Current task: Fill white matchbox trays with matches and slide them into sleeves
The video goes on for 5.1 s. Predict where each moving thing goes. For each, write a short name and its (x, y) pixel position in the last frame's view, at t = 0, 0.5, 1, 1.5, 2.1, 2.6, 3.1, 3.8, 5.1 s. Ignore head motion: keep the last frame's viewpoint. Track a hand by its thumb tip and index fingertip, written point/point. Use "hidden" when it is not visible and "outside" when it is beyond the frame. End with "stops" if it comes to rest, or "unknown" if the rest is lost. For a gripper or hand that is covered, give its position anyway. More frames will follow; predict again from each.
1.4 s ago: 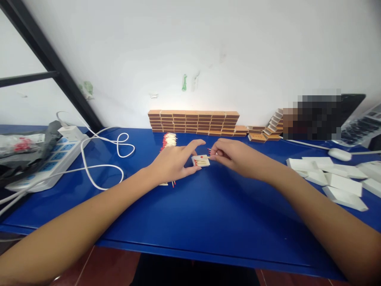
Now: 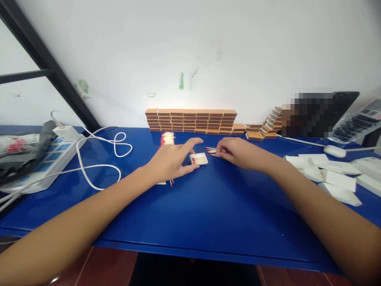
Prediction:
small bunch of red-tipped matches: (211, 150) (211, 150) (211, 149) (210, 150) (208, 150) (214, 149) (213, 150) (204, 156) hidden
right hand: (218, 152)/(219, 156) (206, 155)/(206, 156) (216, 150)/(217, 153) (215, 151)/(217, 154) (210, 150)/(212, 153) (216, 144)/(219, 147) (219, 152)/(222, 154) (209, 154)/(210, 156) (231, 127)/(232, 130)

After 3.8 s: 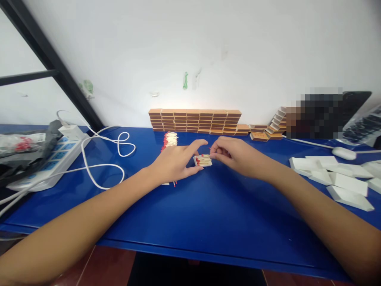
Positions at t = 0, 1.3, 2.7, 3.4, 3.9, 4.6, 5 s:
white matchbox tray: (203, 161) (204, 162) (192, 147) (195, 149) stops
red-tipped match: hidden hidden (212, 181) (198, 167) hidden hidden hidden
red-tipped match: hidden hidden (193, 179) (193, 179) (193, 179) (189, 183) (201, 165)
left hand: (199, 167)/(205, 145) (200, 168)/(206, 145) (189, 152)/(192, 130) (191, 155)/(194, 133) stops
right hand: (212, 155)/(214, 157) (235, 128)/(236, 131) (208, 169)/(201, 173) (204, 168)/(207, 172) (203, 171)/(202, 171) (195, 182)/(199, 185) (207, 166)/(209, 166)

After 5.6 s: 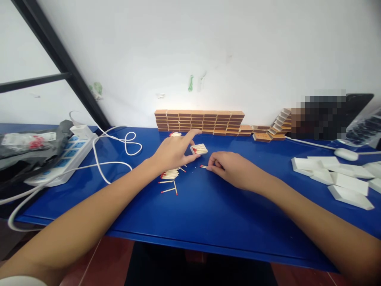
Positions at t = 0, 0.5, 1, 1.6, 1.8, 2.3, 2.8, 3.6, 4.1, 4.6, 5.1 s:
white matchbox tray: (199, 149) (200, 153) (205, 162) (203, 151) (203, 148) (203, 150) (204, 151) (202, 149) (199, 144) (200, 148) (201, 148)
red-tipped match: (204, 167) (206, 158) hidden hidden hidden hidden hidden hidden hidden hidden hidden
red-tipped match: (167, 191) (167, 191) (167, 191) (167, 191) (167, 191) (166, 195) (206, 146) hidden hidden hidden hidden
red-tipped match: (166, 182) (166, 182) (166, 182) (166, 182) (166, 182) (166, 182) (166, 182) (166, 182) (167, 184) (166, 187) (170, 191)
left hand: (197, 155)/(200, 133) (199, 159)/(203, 138) (201, 165)/(210, 142) (197, 157)/(204, 134) (197, 155)/(202, 132) (197, 155)/(203, 132) (198, 157)/(203, 132) (196, 153)/(199, 130) (194, 151)/(197, 127) (195, 153)/(200, 131) (195, 153)/(201, 130)
right hand: (210, 167)/(212, 170) (214, 158)/(214, 161) (207, 160)/(205, 162) (183, 186)/(182, 188) (185, 186)/(188, 190) (172, 192)/(175, 192) (214, 147)/(214, 149) (176, 181)/(177, 180) (176, 182)/(177, 186) (176, 186)/(177, 188) (176, 188)/(181, 189)

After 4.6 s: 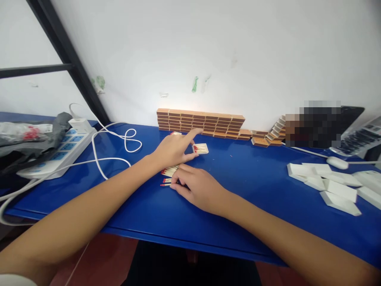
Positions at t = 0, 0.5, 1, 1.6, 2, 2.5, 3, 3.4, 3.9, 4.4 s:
white matchbox tray: (201, 149) (201, 149) (203, 152) (203, 159) stops
red-tipped match: (166, 185) (170, 190) (204, 153) hidden hidden hidden hidden hidden hidden hidden
left hand: (195, 154)/(201, 131) (195, 154)/(203, 131) (199, 158)/(205, 134) (198, 164)/(203, 146) (198, 164)/(204, 147) (198, 164)/(206, 146) (198, 164)/(207, 145) (198, 164)/(204, 149) (198, 165)/(199, 158) (198, 166)/(206, 149)
right hand: (175, 185)/(177, 187) (176, 187)/(180, 188) (209, 150)/(209, 153) (209, 156)/(210, 158) (210, 158)/(210, 159) (208, 159)/(209, 159) (211, 159)/(210, 160) stops

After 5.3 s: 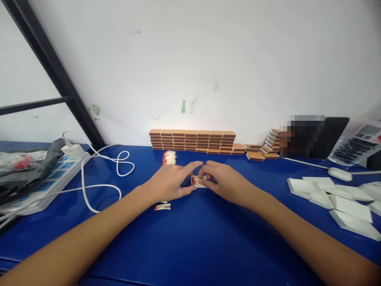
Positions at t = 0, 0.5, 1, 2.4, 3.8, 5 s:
white matchbox tray: (199, 182) (197, 179) (193, 171) stops
left hand: (193, 187)/(201, 165) (192, 183)/(198, 160) (188, 176)/(194, 154) (189, 178)/(195, 154) (188, 175)/(192, 151) (188, 175)/(194, 151)
right hand: (203, 180)/(202, 181) (201, 177)/(199, 180) (172, 210)/(172, 212) (173, 208)/(172, 206) (168, 208)/(167, 208) (169, 217)/(171, 217)

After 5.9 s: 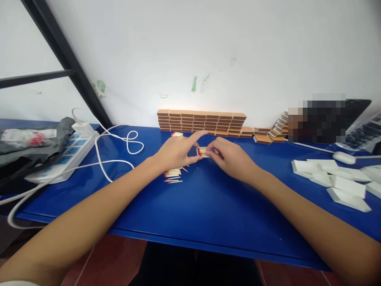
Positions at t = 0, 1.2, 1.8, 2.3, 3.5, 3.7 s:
orange matchbox sleeve: hidden hidden hidden (263, 133) (264, 128) (267, 117)
left hand: (202, 157)/(207, 133) (198, 158)/(206, 135) (200, 161)/(207, 139) (199, 161)/(205, 145) (200, 162)/(205, 149) (199, 159)/(204, 144)
right hand: (209, 152)/(209, 154) (209, 151)/(210, 154) (211, 155)/(212, 156) (217, 145)/(218, 148) (266, 125)/(265, 125) (270, 118)/(270, 111)

